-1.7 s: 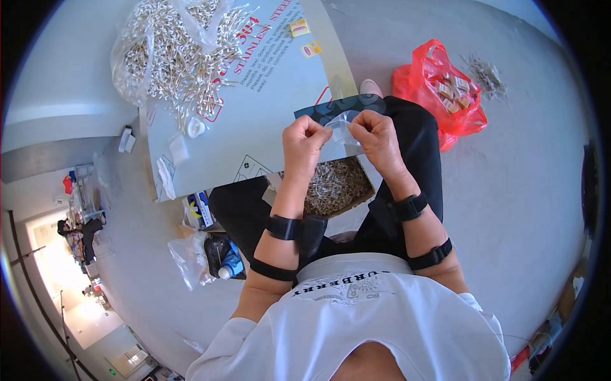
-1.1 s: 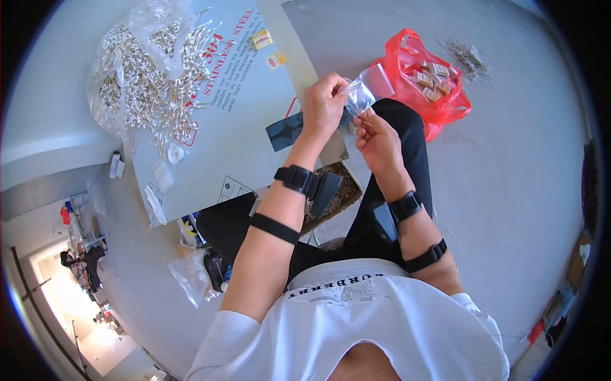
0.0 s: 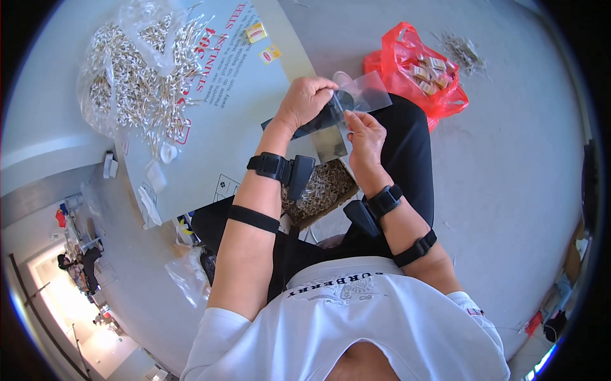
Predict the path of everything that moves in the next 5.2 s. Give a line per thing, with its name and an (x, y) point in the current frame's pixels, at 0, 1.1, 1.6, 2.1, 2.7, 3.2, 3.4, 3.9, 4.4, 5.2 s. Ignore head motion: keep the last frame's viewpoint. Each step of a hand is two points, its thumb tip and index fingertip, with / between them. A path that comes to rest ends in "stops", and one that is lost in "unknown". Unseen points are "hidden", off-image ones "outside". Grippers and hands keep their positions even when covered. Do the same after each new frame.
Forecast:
small clear plastic bag: (363, 95) (340, 106) (344, 105) (339, 108) stops
dark flat plastic strip: (310, 115) (311, 116) (310, 117) (296, 121) (289, 119) stops
left hand: (332, 92)/(335, 86) (309, 96)/(310, 96) (290, 136)/(289, 126) (237, 129)/(228, 119) (218, 138)/(207, 124) (218, 136)/(201, 122) (214, 135)/(201, 121) (204, 143)/(196, 144) (189, 151)/(170, 141) (182, 152)/(160, 143)
right hand: (345, 111)/(345, 114) (322, 128)/(333, 137) (325, 124)/(323, 109) (305, 128)/(301, 126) (216, 103)/(218, 91) (236, 96)/(235, 94) (261, 146)/(259, 142) (261, 174)/(256, 165) (187, 131)/(170, 114) (221, 109)/(204, 106)

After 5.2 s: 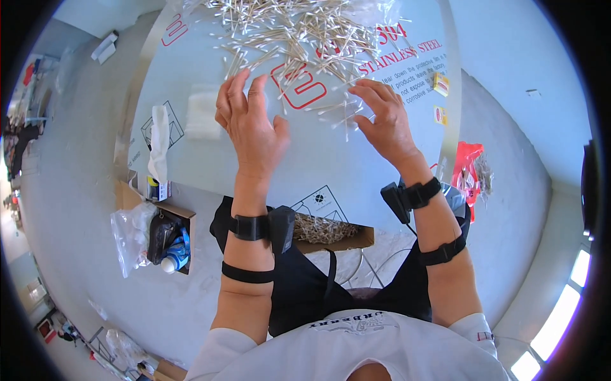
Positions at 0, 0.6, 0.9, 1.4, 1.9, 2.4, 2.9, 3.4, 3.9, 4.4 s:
bunch of cotton swabs: (336, 110) (347, 119) (347, 122) (357, 133) (355, 134) (359, 143) (360, 148) (367, 157) (368, 171) (377, 177)
left hand: (273, 111)/(263, 76) (341, 146)/(328, 108) (336, 146)/(325, 112) (337, 143)/(335, 123) (328, 143)/(334, 125) (332, 136)/(333, 123) (327, 131)/(326, 122) (327, 124)/(326, 120) (328, 122)/(327, 118) (334, 129)/(334, 125)
right hand: (365, 112)/(355, 92) (377, 152)/(379, 135) (366, 149)/(369, 135) (372, 171)/(375, 165) (355, 151)/(356, 127) (366, 158)/(371, 143) (366, 140)/(371, 127) (371, 152)/(378, 127) (364, 179)/(373, 165) (379, 107)/(382, 85)

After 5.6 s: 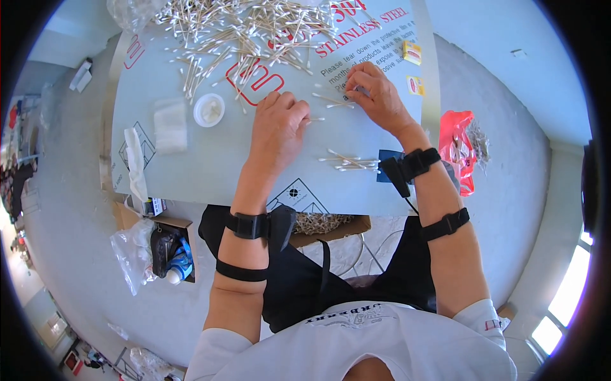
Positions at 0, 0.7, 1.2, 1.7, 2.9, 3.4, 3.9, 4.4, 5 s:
bunch of cotton swabs: (351, 162) (351, 162) (351, 162) (351, 162) (351, 162) (351, 149) (390, 163) (396, 167) (388, 160)
left hand: (305, 121)/(303, 118) (336, 141)/(335, 130) (316, 125)/(315, 112) (292, 99)/(279, 71) (308, 91)/(304, 61) (339, 147)/(334, 111) (377, 167)/(372, 127) (374, 143)/(358, 112) (380, 192)/(376, 150)
right hand: (351, 92)/(353, 87) (337, 95)/(342, 85) (310, 72)/(314, 72) (304, 76)/(310, 69) (327, 87)/(331, 86) (349, 127)/(353, 123) (408, 157)/(403, 141) (411, 147)/(404, 129) (426, 145)/(415, 128)

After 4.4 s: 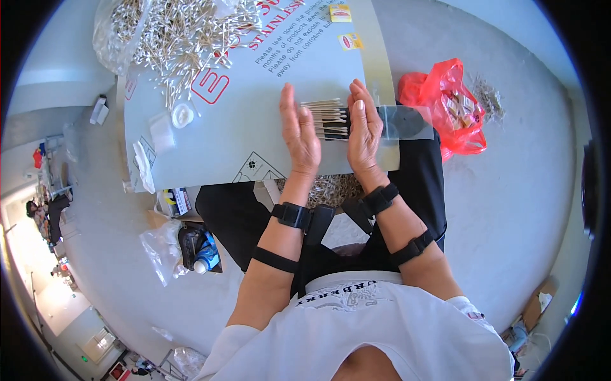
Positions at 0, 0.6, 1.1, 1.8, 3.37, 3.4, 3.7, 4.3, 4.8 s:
bunch of cotton swabs: (325, 120) (329, 118) (330, 116) (329, 116) (334, 120) stops
left hand: (309, 105)/(294, 84) (349, 154)/(329, 113) (353, 143)/(323, 105) (348, 141)/(316, 108) (323, 133)/(323, 130) (323, 133)/(323, 130) (324, 132)/(325, 129) (326, 134)/(327, 132) (298, 152)/(296, 152)
right hand: (359, 100)/(352, 85) (377, 94)/(365, 82) (367, 99)/(355, 87) (369, 91)/(356, 80) (354, 125)/(358, 123) (354, 124)/(358, 123) (357, 122)/(361, 119) (356, 139)/(358, 141) (356, 139)/(358, 141)

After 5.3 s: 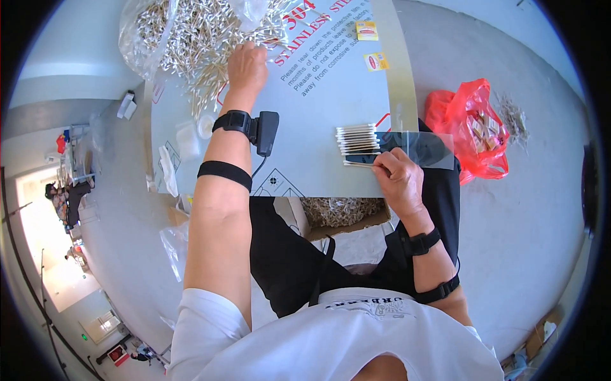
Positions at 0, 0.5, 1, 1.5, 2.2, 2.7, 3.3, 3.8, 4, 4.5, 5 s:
bunch of cotton swabs: (358, 140) (358, 140) (361, 147) (363, 145) (366, 148) (368, 150) (370, 145) (369, 143) (369, 143) (373, 143) (389, 143)
left hand: (260, 57)/(261, 56) (348, 106)/(347, 106) (345, 132)/(339, 110) (351, 124)/(352, 123) (354, 133)/(354, 121) (346, 131)/(338, 106) (376, 171)/(362, 131) (377, 168)/(364, 128) (378, 169)/(364, 129) (382, 168)/(366, 128) (401, 169)/(385, 129)
right hand: (379, 165)/(381, 167) (376, 164)/(379, 166) (381, 134)/(386, 116) (387, 129)/(386, 116) (393, 126)/(387, 114) (396, 131)/(394, 114) (385, 156)/(382, 138) (404, 147)/(404, 148) (394, 150)/(394, 150) (407, 145)/(410, 140) (405, 146)/(409, 147)

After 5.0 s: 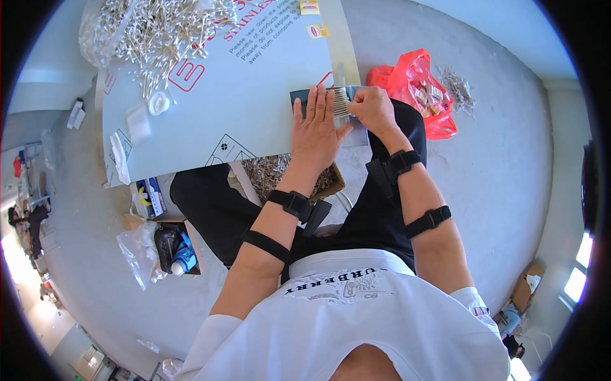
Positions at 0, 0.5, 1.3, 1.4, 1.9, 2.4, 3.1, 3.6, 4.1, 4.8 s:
left hand: (349, 126)/(329, 90) (352, 124)/(341, 90) (327, 89)/(315, 68) (327, 89)/(315, 68) (332, 85)/(320, 65) (331, 85)/(320, 67) (332, 88)/(320, 70) (328, 111)/(330, 107) (329, 115)/(330, 100) (356, 108)/(332, 74)
right hand: (350, 106)/(354, 107) (348, 104)/(351, 106) (360, 99)/(361, 102) (368, 95)/(365, 100) (357, 96)/(353, 98) (366, 116)/(355, 84) (359, 117)/(349, 86) (355, 115)/(349, 88) (355, 115)/(349, 87) (350, 117)/(345, 88)

